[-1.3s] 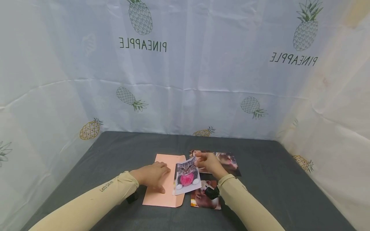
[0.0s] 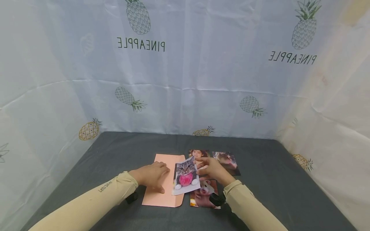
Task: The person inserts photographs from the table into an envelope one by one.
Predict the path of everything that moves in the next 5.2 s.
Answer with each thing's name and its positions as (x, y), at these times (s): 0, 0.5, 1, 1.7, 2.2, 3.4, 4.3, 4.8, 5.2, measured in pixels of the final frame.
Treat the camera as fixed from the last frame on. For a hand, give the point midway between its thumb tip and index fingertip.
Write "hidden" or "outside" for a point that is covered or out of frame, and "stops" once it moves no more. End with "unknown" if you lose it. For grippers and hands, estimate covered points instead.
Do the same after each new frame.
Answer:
photo of a cat with a pink flower: (186, 176) (183, 177) (181, 178) (180, 178) (180, 178) (178, 178) stops
right hand: (196, 167) (193, 169) (188, 170) (187, 173) (186, 175) (181, 176) (178, 176) stops

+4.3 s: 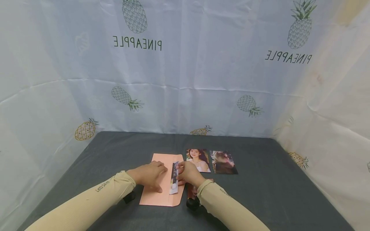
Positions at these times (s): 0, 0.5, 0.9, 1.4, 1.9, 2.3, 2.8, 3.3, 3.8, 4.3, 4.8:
right hand: (176, 175) (176, 176) (175, 177) (175, 177) (175, 176) (174, 177) (174, 177) (174, 177) (174, 176) (180, 169) (198, 168)

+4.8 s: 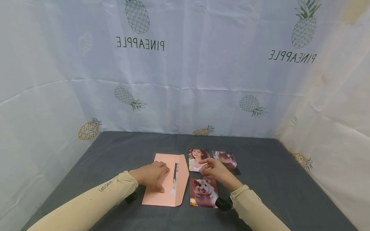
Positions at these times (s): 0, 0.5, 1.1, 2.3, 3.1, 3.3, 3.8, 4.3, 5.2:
photo of a hamster: (204, 193) (204, 193) (204, 193) (203, 191) (203, 192) (203, 192) (204, 192) (202, 183) (195, 175)
right hand: (200, 168) (216, 173) (217, 184) (215, 189) (215, 187) (214, 187) (213, 183) (212, 173) (205, 165)

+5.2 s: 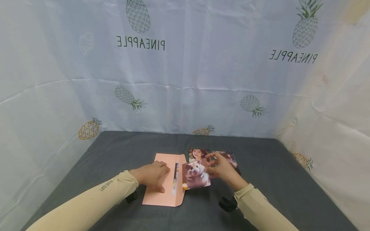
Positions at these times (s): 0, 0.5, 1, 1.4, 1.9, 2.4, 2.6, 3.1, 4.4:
photo of a hamster: (196, 175) (194, 171) (192, 168) (191, 168) (189, 169) (188, 170) (187, 170) (186, 172) (183, 174)
right hand: (205, 165) (203, 162) (200, 158) (198, 158) (196, 158) (195, 159) (195, 159) (193, 163) (188, 168)

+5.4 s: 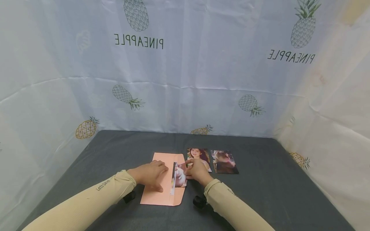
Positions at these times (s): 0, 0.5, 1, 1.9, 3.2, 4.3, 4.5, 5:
right hand: (185, 171) (182, 172) (181, 172) (179, 172) (177, 175) stops

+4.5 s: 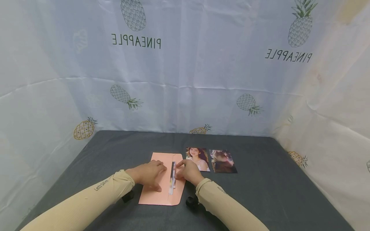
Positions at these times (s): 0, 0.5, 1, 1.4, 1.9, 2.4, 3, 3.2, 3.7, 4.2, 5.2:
right hand: (175, 175) (175, 176) (175, 175) (175, 175) (179, 165) (206, 152) (229, 154) (232, 157) (233, 161) (232, 164) (234, 164)

